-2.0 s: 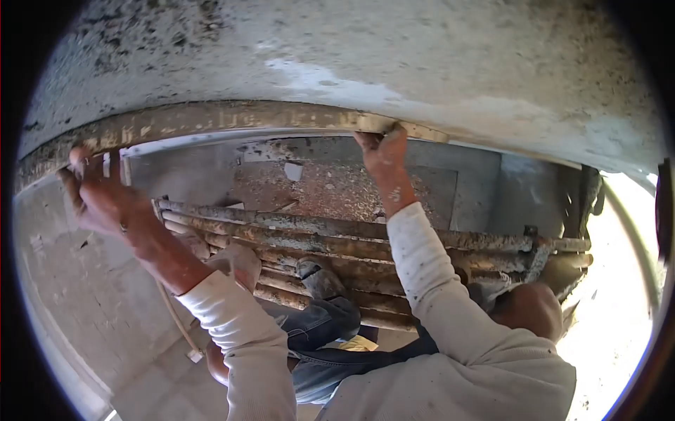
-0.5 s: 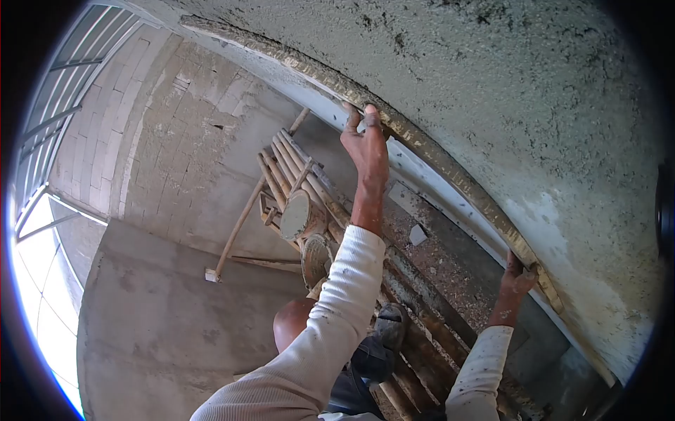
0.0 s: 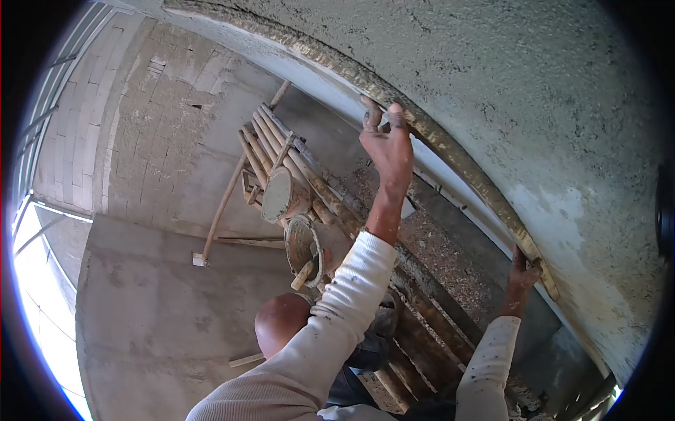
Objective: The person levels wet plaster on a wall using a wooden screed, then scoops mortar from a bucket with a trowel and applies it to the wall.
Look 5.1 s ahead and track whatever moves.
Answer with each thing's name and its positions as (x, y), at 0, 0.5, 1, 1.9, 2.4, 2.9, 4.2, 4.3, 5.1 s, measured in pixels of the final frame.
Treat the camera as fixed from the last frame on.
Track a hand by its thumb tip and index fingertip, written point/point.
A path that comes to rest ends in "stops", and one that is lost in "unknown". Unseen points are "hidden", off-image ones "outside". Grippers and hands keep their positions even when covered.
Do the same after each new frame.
long wooden screed: (438, 142) (444, 152) (430, 139) (422, 68) (411, 44) (400, 42) outside outside hidden
left hand: (396, 106)/(389, 103) (415, 130)/(391, 122) (398, 115)/(384, 108) (433, 77)/(353, 44) (509, 107)/(398, 49) (507, 110)/(404, 42) (650, 179)/(580, 104) (657, 218)/(613, 172) unknown
right hand: (545, 260)/(536, 241) (541, 266)/(540, 252) (547, 260)/(541, 247) (552, 267)/(555, 244) (556, 270)/(553, 253) (551, 264)/(547, 246) (557, 269)/(555, 251) (558, 276)/(558, 258) (565, 267)/(562, 245)

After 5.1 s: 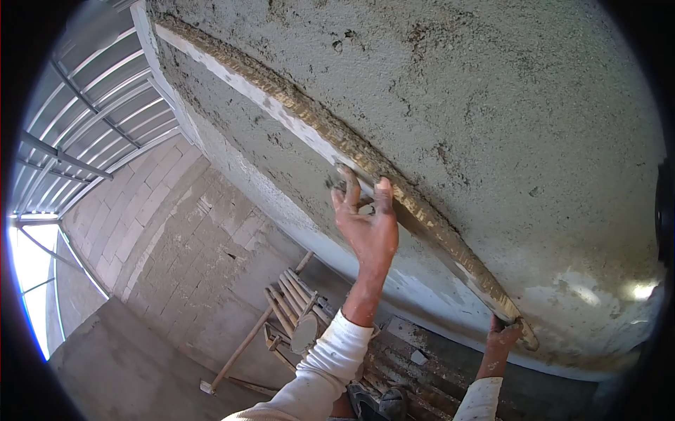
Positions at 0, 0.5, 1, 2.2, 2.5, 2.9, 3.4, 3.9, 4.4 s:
long wooden screed: (380, 174) (400, 172) (399, 193) (478, 256) (500, 260) (482, 240) (379, 150) (404, 143) (457, 223)
left hand: (380, 179)/(354, 171) (435, 207)/(392, 192) (325, 128)/(297, 124) (354, 173)/(350, 145) (363, 172)/(346, 143) (380, 184)/(371, 146) (338, 105)/(322, 100) (338, 100)/(312, 97) (298, 111)/(278, 101)
right hand: (521, 314)/(515, 304) (536, 323)/(530, 314) (513, 302)/(503, 294) (544, 331)/(537, 327) (559, 332)/(553, 324) (559, 331)/(552, 326) (552, 325)/(547, 317) stops

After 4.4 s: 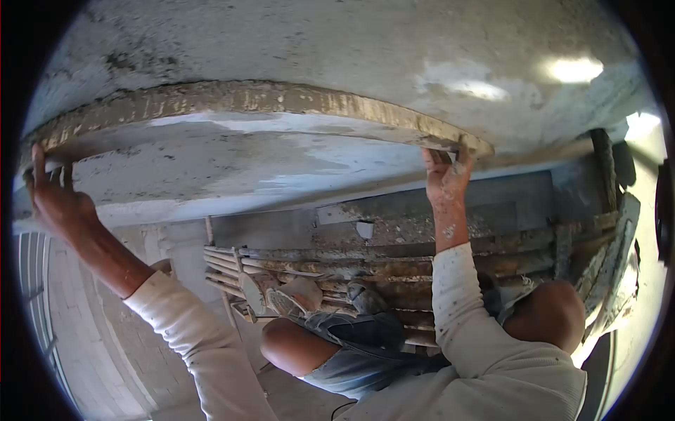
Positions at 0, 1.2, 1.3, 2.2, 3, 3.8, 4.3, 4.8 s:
long wooden screed: (227, 103) (130, 115) (101, 144) (122, 141) (237, 145) (127, 160) (170, 170) (196, 169)
left hand: (43, 149)/(35, 154) (54, 148)/(51, 151) (43, 166)/(42, 169) (52, 169)/(52, 170) (60, 176)/(57, 176) (57, 184)/(56, 185) (70, 187)/(62, 195) (87, 195)/(81, 191)
right hand: (465, 141)/(452, 136) (457, 142)/(447, 136) (435, 139)/(423, 134) (424, 142)/(415, 143) (410, 148)/(400, 145) (427, 152)/(420, 149) (387, 158)/(379, 158) (355, 168)/(352, 165)

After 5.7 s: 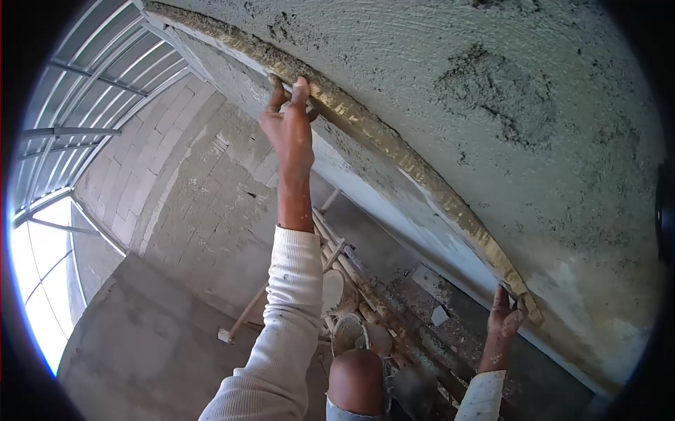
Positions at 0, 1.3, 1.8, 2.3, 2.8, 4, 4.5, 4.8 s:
long wooden screed: (359, 121) (370, 134) (349, 115) (357, 110) (387, 100) (561, 285) (483, 361) outside
left hand: (304, 81)/(280, 81) (326, 109)/(301, 101) (264, 63)/(249, 65) (269, 58)/(255, 59) (311, 43)/(273, 50) (581, 369)/(600, 291) (426, 349)/(416, 330) (486, 377)/(483, 363)
right hand: (525, 295)/(517, 291) (531, 301)/(523, 292) (514, 275)/(509, 263) (516, 279)/(508, 267) (527, 298)/(524, 283) (581, 362)/(579, 357) (564, 334)/(558, 332) (477, 371)/(509, 340)

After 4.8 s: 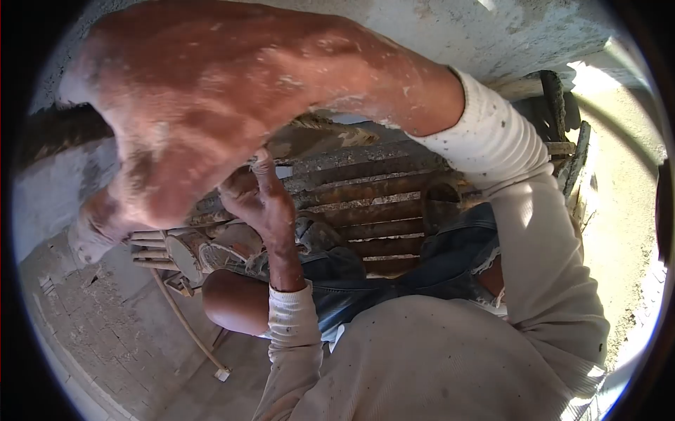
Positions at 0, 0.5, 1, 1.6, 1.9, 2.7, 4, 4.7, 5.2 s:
long wooden screed: (280, 142) (335, 67) (363, 72) (406, 80) (406, 80) (398, 93) (393, 106) stops
mortar bucket with wire handle: (232, 250) (232, 250) (232, 250) (232, 250) (232, 250) (232, 250) (232, 250) (226, 258) (227, 234)
wooden-handled trowel: hidden hidden hidden hidden hidden hidden hidden (229, 273) (228, 251)
left hand: (258, 151)/(242, 145) (268, 137)/(248, 98) (371, 91)/(358, 75) (384, 132)/(365, 114) (384, 123)/(369, 116) (384, 126)/(374, 123) (383, 120)/(373, 116) (208, 271)/(211, 279) (214, 263)/(219, 265)
right hand: (187, 150)/(204, 98) (331, 106)/(331, 78) (384, 120)/(382, 95) (429, 126)/(432, 112) (421, 111)/(427, 102) (385, 82)/(410, 81) (433, 85)/(438, 66) (367, 159)/(363, 145) (334, 217)/(345, 199)

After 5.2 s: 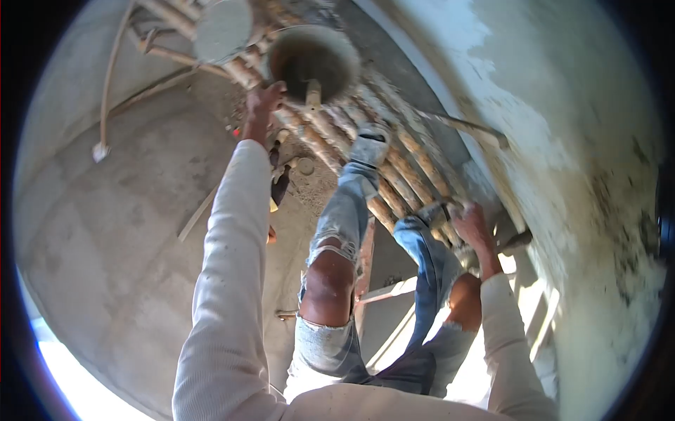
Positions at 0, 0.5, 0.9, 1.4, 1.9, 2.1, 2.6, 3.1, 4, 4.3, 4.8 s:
mortar bucket with wire handle: (312, 65) (416, 147) (469, 220) (465, 214) (470, 222) (475, 230) (484, 263) (484, 271) (510, 329) (520, 368) (521, 400)
wooden-handled trowel: (313, 91) (459, 186) (482, 264) (478, 257) (482, 262) (485, 269) (496, 293) (490, 305) (513, 355) (512, 355) outside
wooden plastering float: (489, 278) (489, 278) (487, 285) (463, 255) (472, 271) (472, 271) hidden hidden hidden hidden hidden
small white plastic cup: hidden hidden hidden hidden hidden (470, 277) (492, 314) (486, 314) hidden hidden hidden
left hand: (283, 83)/(279, 85) (414, 168)/(404, 159) (481, 240)/(478, 226) (471, 242)/(470, 230) (480, 247)/(479, 233) (483, 254)/(482, 240) (495, 283)/(496, 273) (493, 290)/(493, 281) (516, 371)/(518, 359) (518, 418)/(521, 410) outside
right hand: (450, 207)/(457, 200) (479, 274)/(476, 275) (475, 291)/(474, 292) (442, 267)/(447, 264) (482, 275)/(477, 271) (480, 278)/(478, 275) (486, 321)/(489, 319) (480, 321)/(486, 315) (500, 366)/(510, 357) (504, 365)/(501, 362) outside

